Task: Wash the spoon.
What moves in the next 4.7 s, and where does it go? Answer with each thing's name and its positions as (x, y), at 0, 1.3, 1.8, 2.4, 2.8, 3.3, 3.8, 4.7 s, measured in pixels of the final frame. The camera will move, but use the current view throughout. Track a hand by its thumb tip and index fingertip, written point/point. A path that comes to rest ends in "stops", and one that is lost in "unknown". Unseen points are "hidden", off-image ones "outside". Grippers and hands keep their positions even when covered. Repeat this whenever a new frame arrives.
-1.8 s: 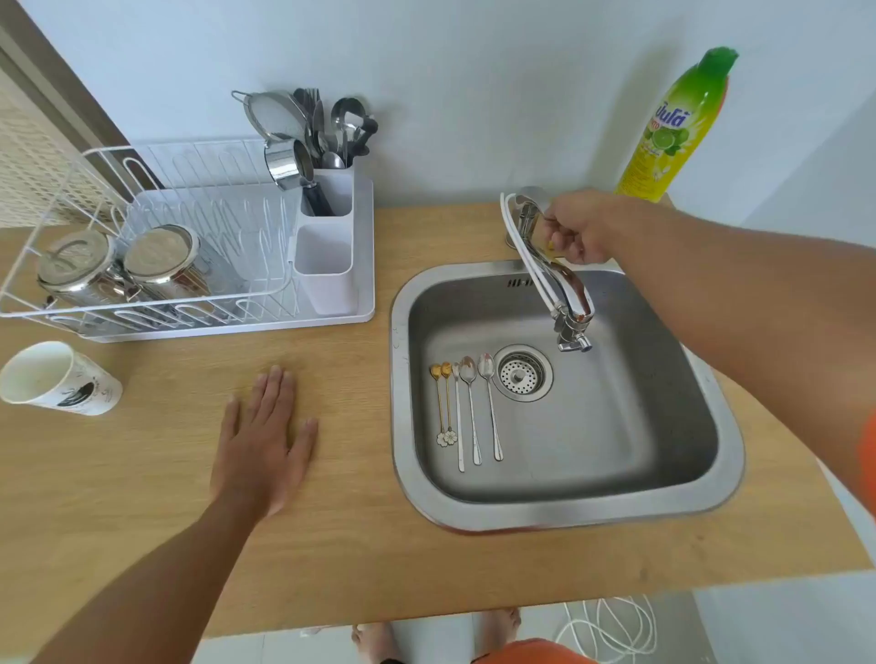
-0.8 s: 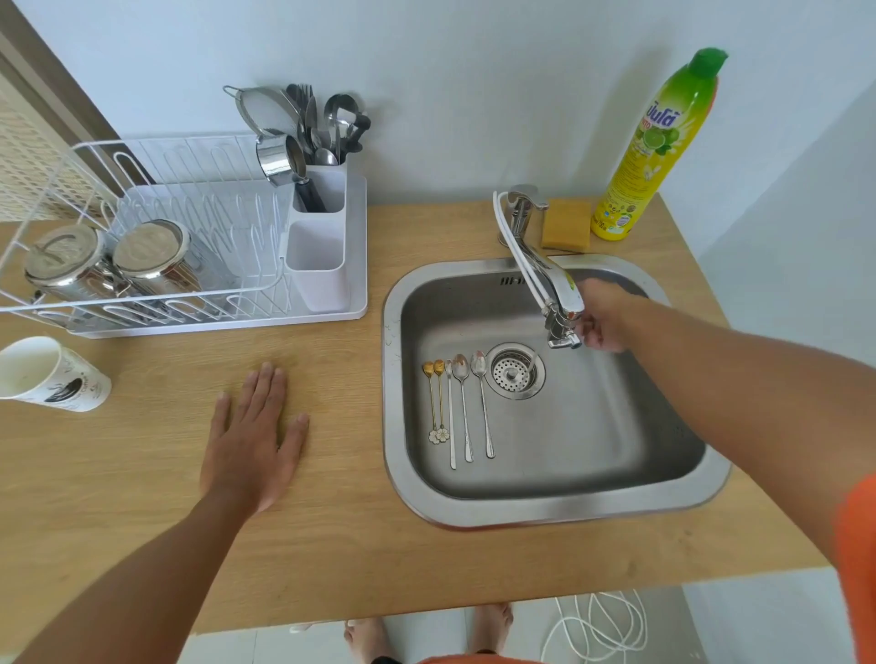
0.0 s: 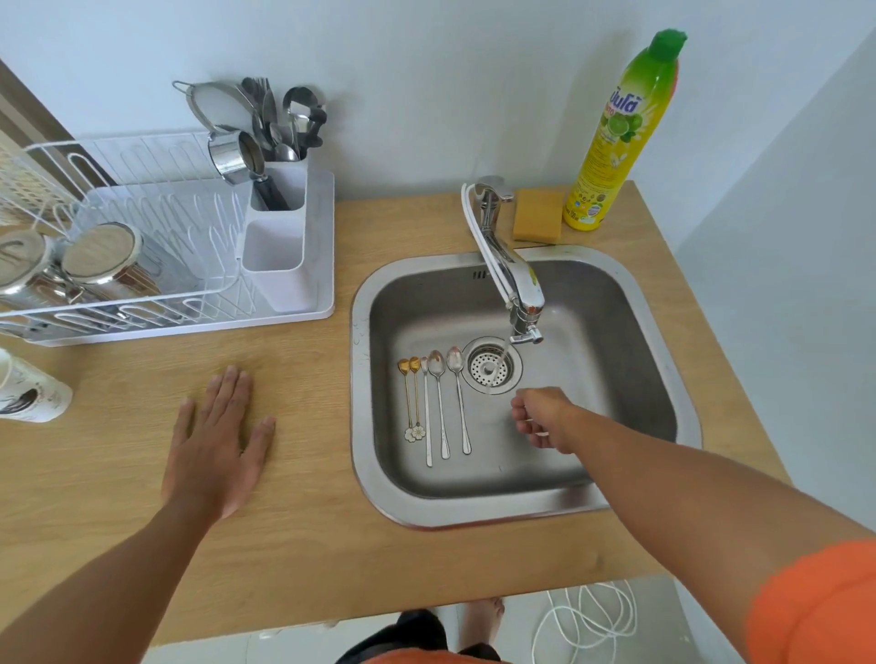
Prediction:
silver teaspoon: (460, 400) (460, 397) (488, 399) (498, 412) (496, 386) (501, 400) (508, 419) (517, 417)
left hand: (263, 417)/(241, 374) (271, 420)/(247, 384) (474, 379)/(474, 382) (498, 381)/(499, 383) (486, 367)/(499, 366) (489, 366)/(485, 367) (488, 358)/(493, 366) (481, 358)/(501, 366)
right hand: (523, 399)/(514, 406) (462, 410)/(465, 420) (490, 409)/(496, 420) (501, 388)/(498, 403) (483, 367)/(481, 380) (498, 385)/(487, 394) (503, 379)/(494, 397) (505, 384)/(489, 388)

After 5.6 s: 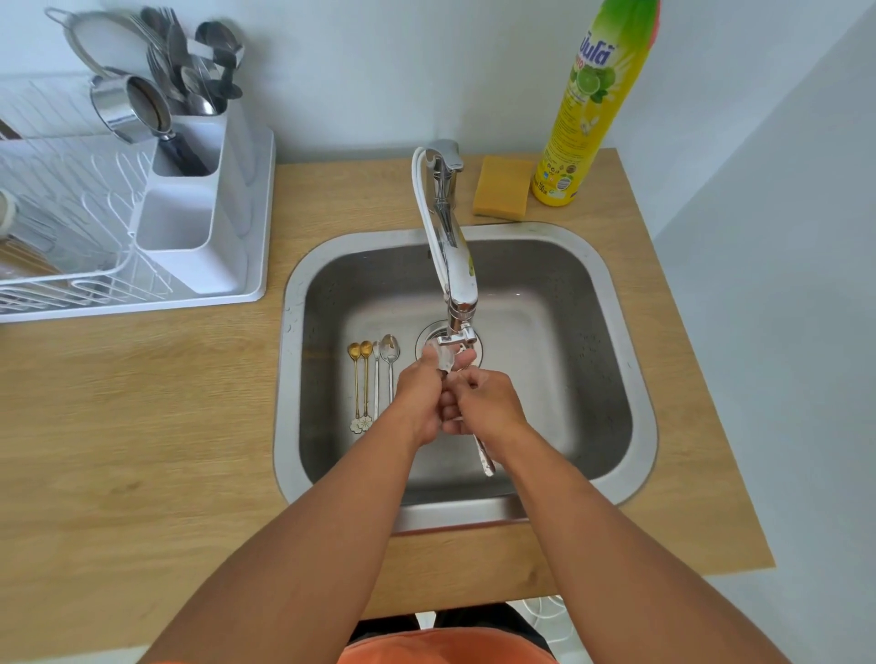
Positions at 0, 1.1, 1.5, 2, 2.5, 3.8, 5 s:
silver teaspoon: (464, 411) (457, 407) (462, 398) (468, 395) (463, 406) (437, 349) (493, 393)
silver teaspoon with larger bowl: (390, 383) (390, 383) (390, 383) (390, 383) (390, 383) (390, 383) (419, 387)
left hand: (431, 348)/(469, 352) (425, 346)/(445, 349) (451, 345)/(459, 349) (437, 362)/(466, 357) (434, 350)/(452, 354) (440, 390)/(452, 403) (398, 381)/(392, 383)
right hand: (451, 379)/(441, 392) (451, 397)/(444, 408) (464, 390)/(454, 401) (471, 388)/(460, 401) (450, 387)/(440, 390) (437, 345)/(426, 341) (489, 371)/(482, 379)

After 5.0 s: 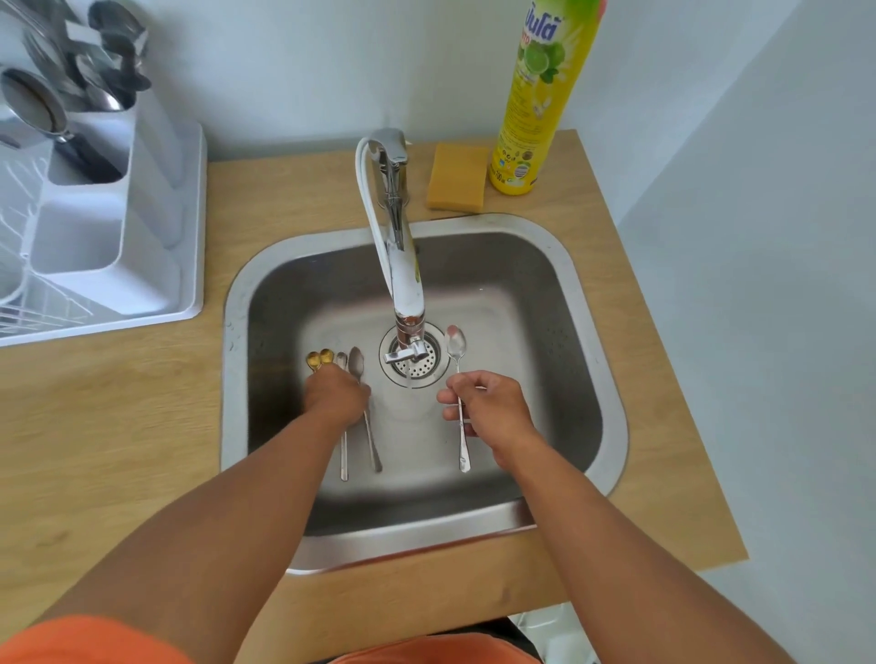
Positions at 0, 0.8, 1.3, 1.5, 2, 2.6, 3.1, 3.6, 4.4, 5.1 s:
silver teaspoon: (460, 398) (436, 427) (451, 421) (456, 414) (461, 415) (469, 418) (475, 418) (469, 423) (473, 417) (461, 423)
silver teaspoon with larger bowl: (367, 411) (434, 418) (437, 407) (433, 398) (435, 394) (440, 401) (445, 404) (435, 406) (446, 405) (425, 409)
left hand: (362, 389)/(356, 392) (419, 379)/(419, 380) (420, 378)/(413, 374) (415, 358)/(409, 351) (398, 358)/(383, 339) (384, 364)/(400, 363) (390, 359)/(404, 363) (413, 371)/(411, 372) (399, 350)/(418, 364) (401, 370)/(399, 365)
right hand: (454, 375)/(448, 384) (429, 388)/(423, 402) (435, 388)/(432, 405) (442, 382)/(440, 399) (445, 383)/(440, 400) (444, 393)/(448, 410) (447, 395)/(452, 414) (445, 400)/(448, 417) (448, 394)/(453, 413) (435, 403)/(440, 417)

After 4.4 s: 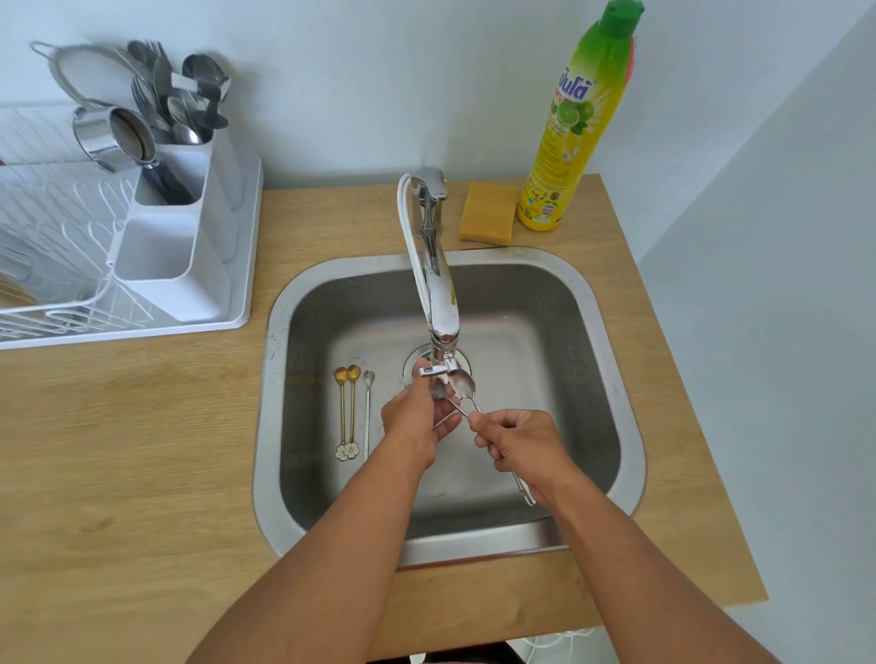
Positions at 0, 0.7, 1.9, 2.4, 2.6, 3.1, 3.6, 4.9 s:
silver teaspoon: (493, 438) (481, 443) (490, 433) (486, 438) (483, 438) (478, 442) (464, 444) (474, 439)
silver teaspoon with larger bowl: (472, 420) (454, 422) (469, 413) (465, 421) (464, 426) (467, 440) (460, 440) (474, 442)
left hand: (425, 369)/(441, 383) (426, 389)/(423, 383) (420, 376)/(446, 370) (413, 374)/(415, 376) (410, 370)/(415, 371) (425, 376)/(428, 375) (420, 376)/(425, 372) (375, 402)/(375, 408)
right hand: (470, 414)/(474, 433) (457, 421)/(460, 436) (466, 410)/(467, 423) (468, 412)/(459, 430) (459, 425)/(459, 431) (457, 433)/(455, 429) (451, 425)/(437, 431) (465, 408)/(457, 416)

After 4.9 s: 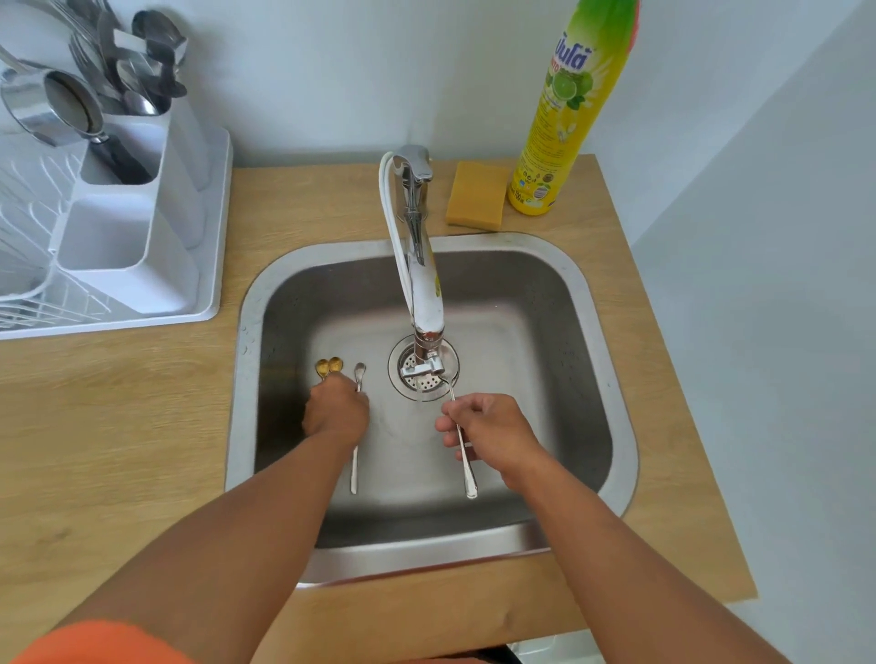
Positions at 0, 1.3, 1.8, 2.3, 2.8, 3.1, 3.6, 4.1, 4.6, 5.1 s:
silver teaspoon: (461, 435) (489, 429) (496, 432) (488, 434) (490, 435) (482, 437) (462, 453) (463, 444) (451, 431) (437, 409)
silver teaspoon with larger bowl: (461, 438) (490, 431) (497, 435) (489, 437) (491, 438) (484, 440) (460, 452) (462, 442) (451, 431) (436, 409)
slim silver stirring spoon: (357, 429) (458, 423) (475, 425) (456, 439) (460, 453) (467, 469) (444, 503) (432, 476) (420, 439) (432, 389)
left hand: (358, 396)/(359, 402) (398, 372)/(411, 371) (407, 373)/(422, 372) (387, 377)/(416, 377) (414, 379)/(424, 381) (385, 367)/(393, 366) (412, 367)/(413, 370) (416, 370)/(419, 363) (399, 362)/(408, 357) (340, 392)/(335, 386)
right hand: (452, 404)/(443, 411) (477, 413)/(468, 426) (480, 415)/(476, 429) (472, 421)/(468, 428) (474, 417)/(471, 429) (465, 422)/(461, 431) (440, 427)/(431, 441) (446, 407)/(429, 429) (438, 400)/(430, 433) (436, 384)/(417, 394)

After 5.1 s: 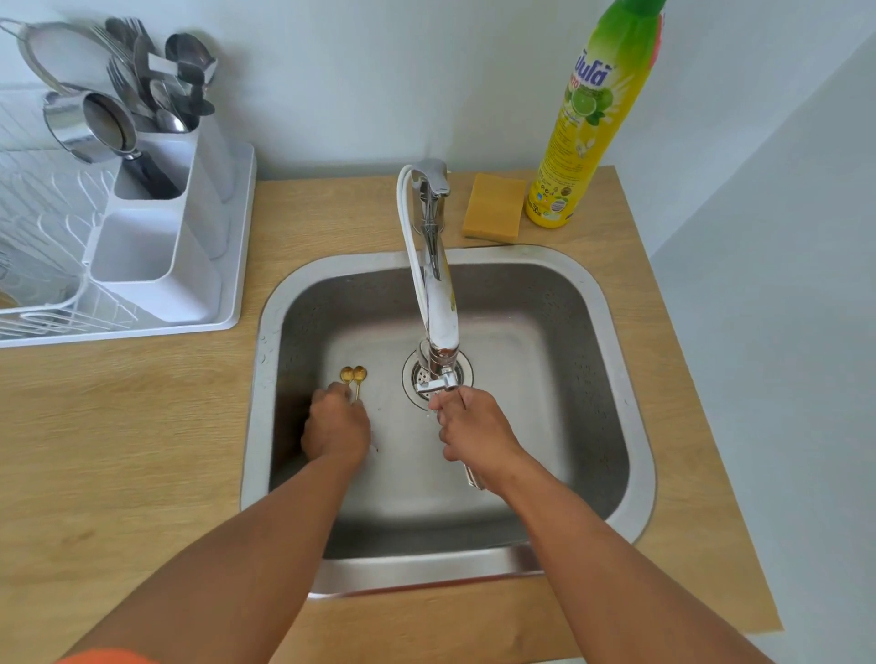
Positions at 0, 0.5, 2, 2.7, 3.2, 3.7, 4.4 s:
silver teaspoon: (450, 422) (435, 388) (503, 443) (487, 446) (438, 406) (496, 445) (498, 453)
silver teaspoon with larger bowl: (449, 422) (432, 388) (501, 443) (485, 446) (436, 406) (494, 445) (497, 453)
slim silver stirring spoon: (446, 424) (433, 398) (503, 450) (485, 453) (436, 412) (495, 452) (498, 460)
gold spoon with flower end: (357, 397) (367, 404) (460, 425) (445, 424) (406, 384) (457, 423) (462, 433)
left hand: (354, 401)/(349, 395) (360, 404)/(356, 420) (432, 398)/(437, 398) (407, 380)/(417, 387) (414, 385)/(417, 377) (411, 381)/(424, 384) (434, 394)/(441, 396)
right hand: (449, 397)/(430, 407) (433, 383)/(412, 377) (474, 436)/(482, 446) (455, 433)/(465, 442) (411, 394)/(411, 398) (462, 429)/(473, 440) (466, 437)/(481, 447)

